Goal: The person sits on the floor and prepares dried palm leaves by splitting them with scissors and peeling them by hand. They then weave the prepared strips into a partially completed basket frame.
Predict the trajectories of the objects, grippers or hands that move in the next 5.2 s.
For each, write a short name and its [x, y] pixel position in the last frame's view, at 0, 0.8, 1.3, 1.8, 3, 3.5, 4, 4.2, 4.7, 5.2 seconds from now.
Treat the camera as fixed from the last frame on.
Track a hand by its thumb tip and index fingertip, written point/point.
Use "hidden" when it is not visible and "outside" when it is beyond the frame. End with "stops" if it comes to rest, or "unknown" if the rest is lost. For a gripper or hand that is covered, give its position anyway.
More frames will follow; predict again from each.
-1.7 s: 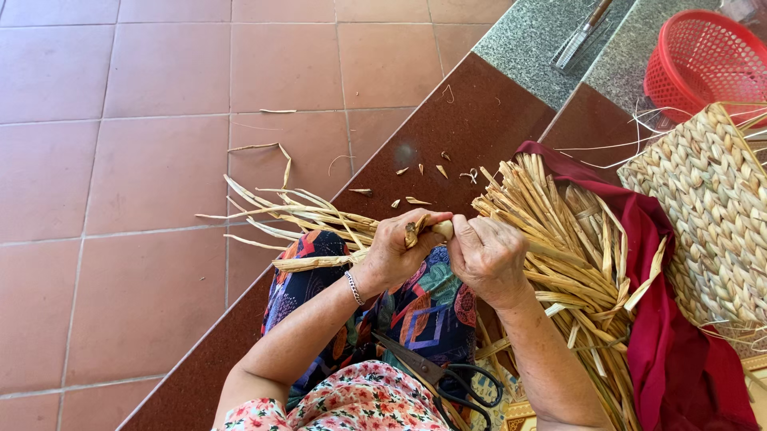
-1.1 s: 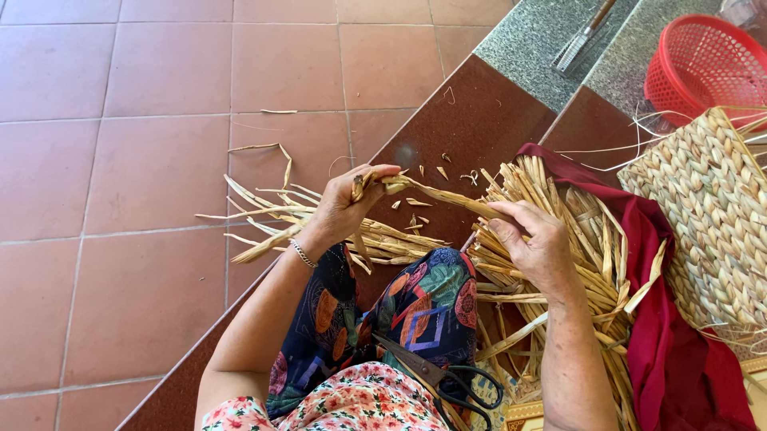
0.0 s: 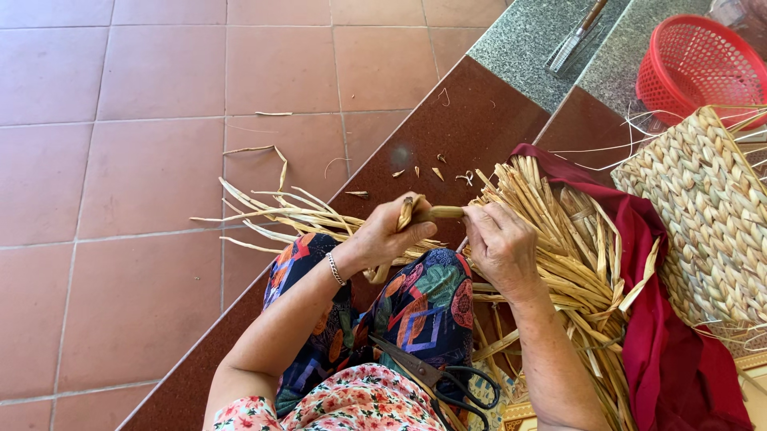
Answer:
twisted dried leaf strip: [447, 212] [445, 231] [448, 230] [445, 191] [428, 230] [383, 172] [247, 112] [271, 171] [326, 207] [336, 205]
small bunch of dried leaf strips: [395, 233] [400, 243] [409, 237] [361, 210] [365, 190] [328, 159] [279, 118] [305, 178] [329, 214] [336, 212]
left hand: [432, 230]/[425, 220] [441, 243]/[449, 219] [445, 230]/[447, 219] [379, 190]/[398, 190] [322, 134]/[334, 125] unknown
right hand: [466, 216]/[466, 207] [455, 226]/[455, 217] [457, 225]/[457, 217] [500, 195]/[495, 193] [559, 321]/[551, 316] [501, 235]/[507, 231] [463, 240]/[463, 233] [477, 255]/[476, 250] [545, 213]/[545, 208] [528, 204]/[538, 196]

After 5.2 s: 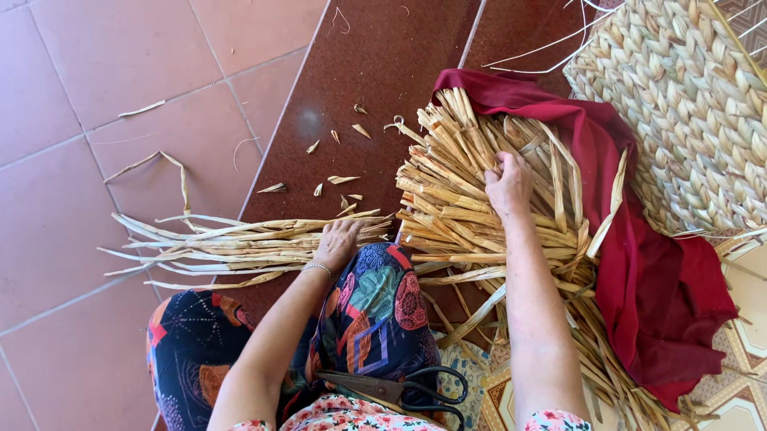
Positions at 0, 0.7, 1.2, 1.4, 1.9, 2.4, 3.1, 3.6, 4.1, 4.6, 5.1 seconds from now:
long narrow dried leaf strip: hidden hidden hidden hidden hidden [424, 174] [332, 165] [193, 186] [234, 187] [285, 189] [327, 179]
long wide dried leaf strip: hidden hidden hidden hidden hidden hidden hidden hidden [474, 137] [461, 128] [367, 166]
left hand: [355, 240]/[364, 219] [351, 226]/[356, 219] [348, 228]/[351, 221] [348, 229]/[351, 222] [350, 229]/[353, 221] [408, 180]/[405, 173] [238, 158]/[222, 132] [21, 188]/[3, 171] unknown
right hand: [489, 170]/[499, 157] [474, 179]/[477, 175] [468, 171]/[484, 127] [446, 179]/[467, 149] [455, 174]/[464, 163] [458, 179]/[448, 166] [445, 212]/[457, 175] [476, 163]/[479, 162] [489, 156]/[498, 148] [481, 144]/[477, 147] [389, 179]/[384, 176]

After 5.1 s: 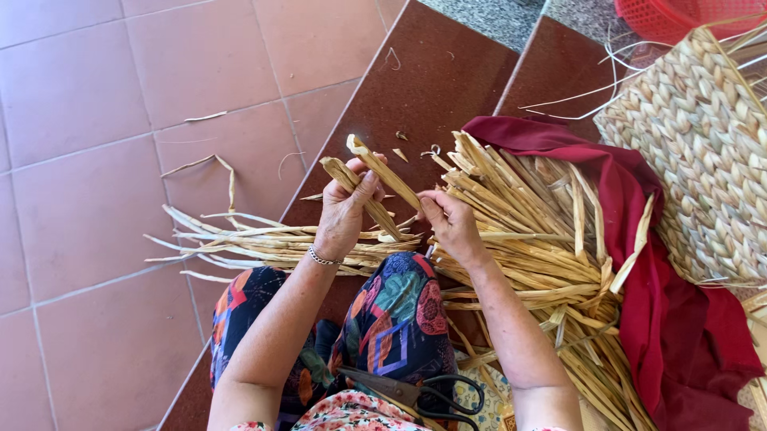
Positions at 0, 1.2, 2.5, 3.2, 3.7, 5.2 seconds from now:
large black scissors: [410, 394] [406, 419] [372, 266] [376, 311] [339, 341] [385, 309]
long narrow dried leaf strip: [363, 198] hidden [316, 284] [306, 292] [308, 293] [327, 268]
long wide dried leaf strip: [401, 189] hidden [352, 305] [347, 282] [344, 269] [356, 301]
right hand: [422, 204]/[417, 200] outside/[430, 415] [352, 283]/[379, 232] [373, 314]/[384, 267] [337, 349]/[363, 284] [362, 321]/[387, 276]

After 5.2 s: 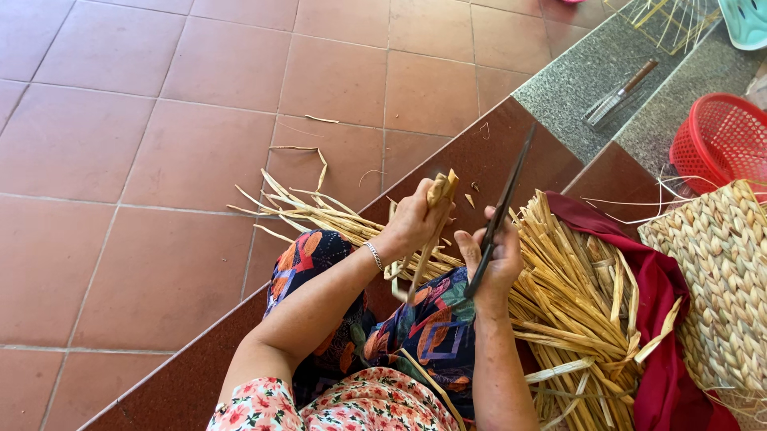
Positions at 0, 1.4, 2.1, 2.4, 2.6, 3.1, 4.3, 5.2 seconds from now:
large black scissors: [499, 215] [518, 201] [459, 241] [459, 241] [456, 241] [456, 241] [456, 247] [523, 313]
long narrow dried leaf strip: [429, 204] [435, 204] [412, 201] [415, 204] [414, 203] [416, 207] [415, 212] [392, 187]
long wide dried leaf strip: [429, 245] [441, 252] [440, 226] [442, 226] [441, 228] [442, 238] [435, 255] [425, 210]
left hand: [446, 201]/[441, 194] [455, 218]/[461, 219] [433, 181]/[438, 182] [435, 182]/[440, 184] [436, 183]/[441, 187] [440, 188]/[441, 191] [442, 197]/[444, 202] [408, 162]/[418, 157]
right hand: [461, 235]/[484, 214] [477, 217]/[499, 192] [444, 259]/[466, 229] [444, 260]/[466, 234] [443, 263]/[465, 238] [441, 261]/[466, 235] [441, 262]/[456, 244] [499, 324]/[524, 316]

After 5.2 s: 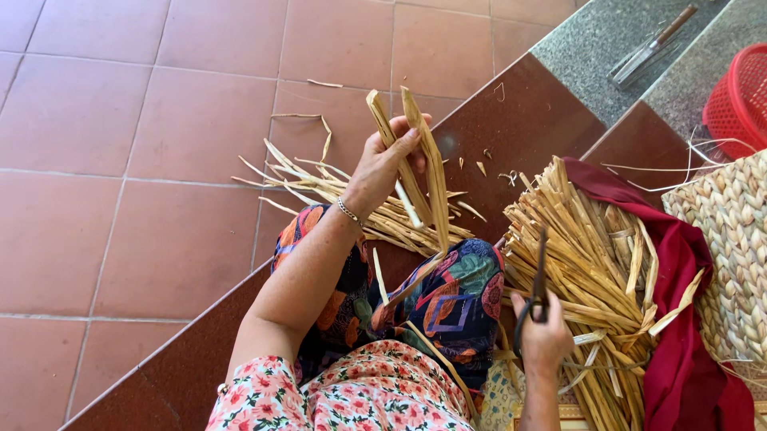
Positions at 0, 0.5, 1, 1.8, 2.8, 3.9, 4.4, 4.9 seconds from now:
large black scissors: [538, 291] [505, 397] [508, 396] [521, 391] stops
long narrow dried leaf strip: [399, 162] [407, 175] [426, 192] [424, 195] [430, 195] [433, 209] [438, 223] [438, 218]
long wide dried leaf strip: [435, 186] [445, 202] [471, 221] [493, 211] [499, 213] [484, 241] [484, 249] [477, 254]
left hand: [416, 133]/[428, 128] [432, 147]/[432, 157] [459, 177]/[466, 175] [420, 192]/[433, 177] [450, 209]/[449, 201] [453, 215]/[462, 193] [460, 232]/[470, 202] [457, 225]/[461, 214]
right hand: [512, 302]/[539, 293] [496, 419]/[515, 390] [460, 247]/[484, 220] [497, 225]/[504, 205] [516, 208]/[502, 219] [477, 232]/[477, 218] [464, 233]/[475, 199] [467, 220]/[466, 210]

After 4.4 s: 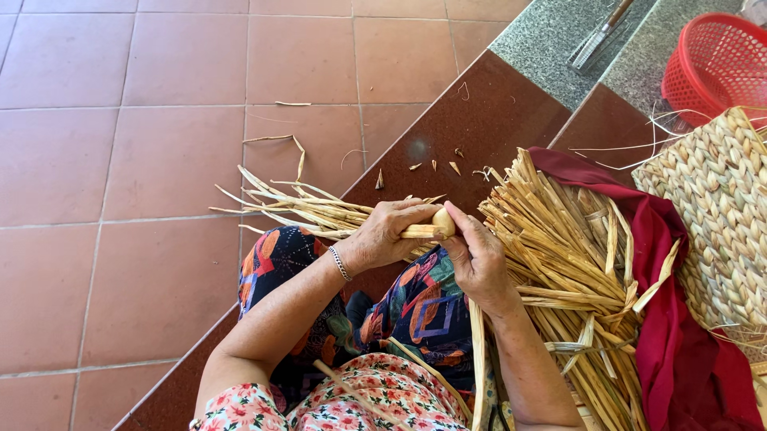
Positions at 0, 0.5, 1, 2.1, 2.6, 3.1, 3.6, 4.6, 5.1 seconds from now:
long narrow dried leaf strip: [415, 231] [415, 226] [345, 154] [411, 201] [407, 190] [393, 186] [392, 193] [438, 215] [439, 209]
long wide dried leaf strip: [461, 251] [457, 257] [444, 197] [457, 212] [449, 214] [441, 201] [454, 183] [509, 182] [487, 189]
left hand: [436, 238]/[443, 207] [434, 231]/[437, 220] [372, 149]/[364, 137] [418, 206]/[414, 206] [426, 199]/[436, 186] [419, 161]/[433, 157] [355, 127]/[360, 115] [410, 215]/[409, 213] [412, 200]/[416, 186]
right hand: [440, 238]/[447, 204] [443, 225]/[441, 215] [474, 235]/[467, 221] [482, 212]/[479, 209] [456, 232]/[457, 211] [420, 226]/[427, 212] [435, 232]/[433, 227] [477, 219]/[477, 214] [457, 223]/[457, 217]

